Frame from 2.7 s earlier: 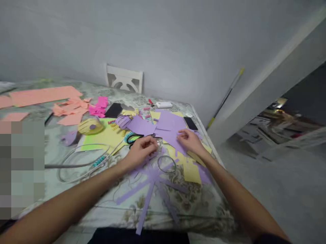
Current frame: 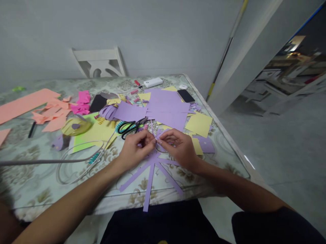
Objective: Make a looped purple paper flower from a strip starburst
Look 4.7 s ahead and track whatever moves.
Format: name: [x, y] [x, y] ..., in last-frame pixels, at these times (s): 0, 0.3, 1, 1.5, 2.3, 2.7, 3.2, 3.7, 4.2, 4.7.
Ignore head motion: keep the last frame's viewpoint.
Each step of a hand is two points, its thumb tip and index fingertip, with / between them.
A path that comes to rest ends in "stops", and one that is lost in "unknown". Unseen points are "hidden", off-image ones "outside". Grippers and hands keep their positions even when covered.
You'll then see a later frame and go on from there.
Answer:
right hand: [158, 141]/[161, 139] [158, 140]/[162, 139] [157, 141]/[162, 137] [158, 141]/[164, 131] [157, 143]/[161, 133] [158, 143]/[162, 133] [157, 144]/[161, 133] [158, 143]/[162, 134] [158, 142]/[163, 135] [160, 139]/[159, 142]

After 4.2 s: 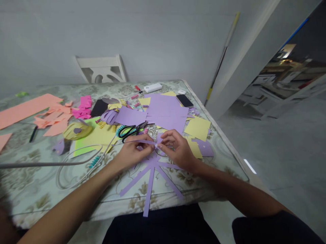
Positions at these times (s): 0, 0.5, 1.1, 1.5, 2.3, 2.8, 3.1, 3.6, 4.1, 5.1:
purple paper strip cross: [155, 144] [155, 143] [154, 142] [155, 142] [154, 142] [154, 142] [155, 143] [153, 141] [141, 126] [141, 127]
left hand: [154, 145]/[154, 148] [155, 145]/[155, 147] [154, 146]/[156, 147] [155, 146]/[156, 146] [155, 146]/[155, 146] [155, 147]/[156, 148] [155, 148]/[157, 149] [152, 144]/[152, 145] [139, 129]/[139, 133] [140, 130]/[139, 136]
right hand: [158, 146]/[162, 139] [160, 143]/[159, 145] [161, 145]/[157, 147] [160, 144]/[159, 146] [160, 144]/[158, 146] [161, 146]/[158, 148] [161, 146]/[159, 149] [165, 143]/[164, 145] [167, 142]/[163, 143] [161, 151]/[158, 136]

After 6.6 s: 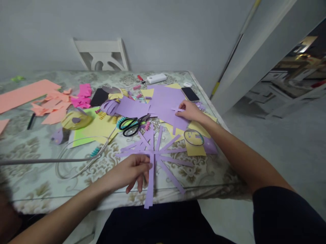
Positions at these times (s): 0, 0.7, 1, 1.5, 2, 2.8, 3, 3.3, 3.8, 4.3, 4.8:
purple paper strip cross: [177, 110] [167, 103] [155, 138] [154, 155] stops
left hand: [157, 168]/[151, 173] [132, 131]/[130, 126] [123, 118]/[140, 125] [144, 145]/[140, 142] [142, 145]/[140, 141] [143, 143]/[140, 139] [143, 143]/[140, 139] [143, 143]/[140, 139] [144, 143]/[140, 139] [146, 140]/[141, 138] [147, 139]/[142, 135]
right hand: [176, 114]/[179, 109] [167, 105]/[166, 101] [160, 144]/[156, 136] [158, 161]/[154, 156] [160, 159]/[157, 157] stops

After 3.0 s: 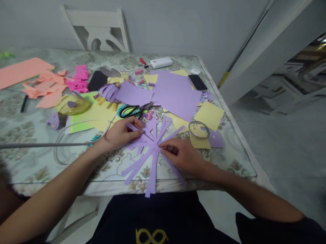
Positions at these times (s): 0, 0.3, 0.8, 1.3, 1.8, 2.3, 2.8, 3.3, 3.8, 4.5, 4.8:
left hand: [145, 133]/[142, 128] [145, 132]/[142, 128] [146, 132]/[142, 128] [148, 130]/[143, 127] [149, 128]/[143, 124] [141, 130]/[135, 114] [151, 161]/[155, 147] stops
right hand: [162, 151]/[158, 148] [162, 151]/[158, 149] [162, 152]/[158, 148] [163, 152]/[159, 148] [163, 151]/[159, 148] [166, 151]/[162, 146] [162, 157]/[156, 146] [159, 159]/[157, 143] stops

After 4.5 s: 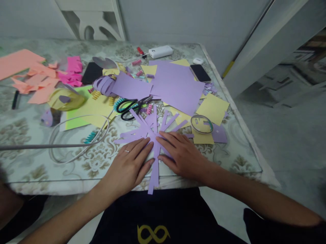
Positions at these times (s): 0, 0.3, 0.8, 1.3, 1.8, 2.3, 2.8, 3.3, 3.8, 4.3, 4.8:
purple paper strip cross: [155, 136] [155, 136] [155, 136] [155, 136] [155, 136] [155, 136] [155, 136] [158, 133] [159, 130] [161, 135] [162, 139]
purple paper strip cross: [156, 136] [156, 136] [156, 136] [156, 136] [156, 136] [156, 136] [156, 136] [159, 133] [160, 130] [162, 135] [163, 139]
left hand: [152, 161]/[153, 145] [152, 161]/[153, 144] [152, 160]/[153, 144] [162, 154]/[160, 137] [158, 149]/[160, 139] [144, 121]/[148, 123] [142, 130]/[148, 129] [149, 124]/[150, 128] [150, 120]/[145, 130] [155, 127]/[151, 129] [152, 140]/[143, 144]
right hand: [159, 156]/[156, 138] [159, 156]/[155, 138] [160, 155]/[154, 139] [171, 127]/[165, 116] [177, 118]/[172, 113] [176, 120]/[173, 119] [175, 122]/[172, 122] [173, 123]/[170, 123] [173, 122]/[168, 122] [173, 133]/[167, 124] [170, 136]/[171, 134]

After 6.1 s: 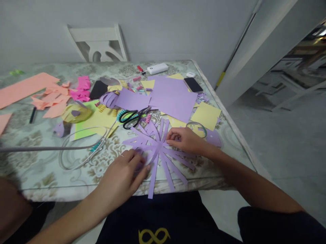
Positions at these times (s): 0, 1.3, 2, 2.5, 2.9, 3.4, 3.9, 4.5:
left hand: [147, 167]/[144, 165] [144, 153]/[142, 153] [143, 151]/[139, 154] [143, 151]/[139, 153] [150, 156]/[151, 150] [161, 168]/[164, 151] [151, 146]/[152, 133] [129, 117]/[128, 116]
right hand: [167, 142]/[168, 142] [166, 145]/[166, 146] [166, 144]/[166, 145] [167, 144]/[169, 146] [171, 136]/[168, 137] [173, 132]/[168, 130] [177, 127]/[174, 124] [193, 135]/[189, 122]

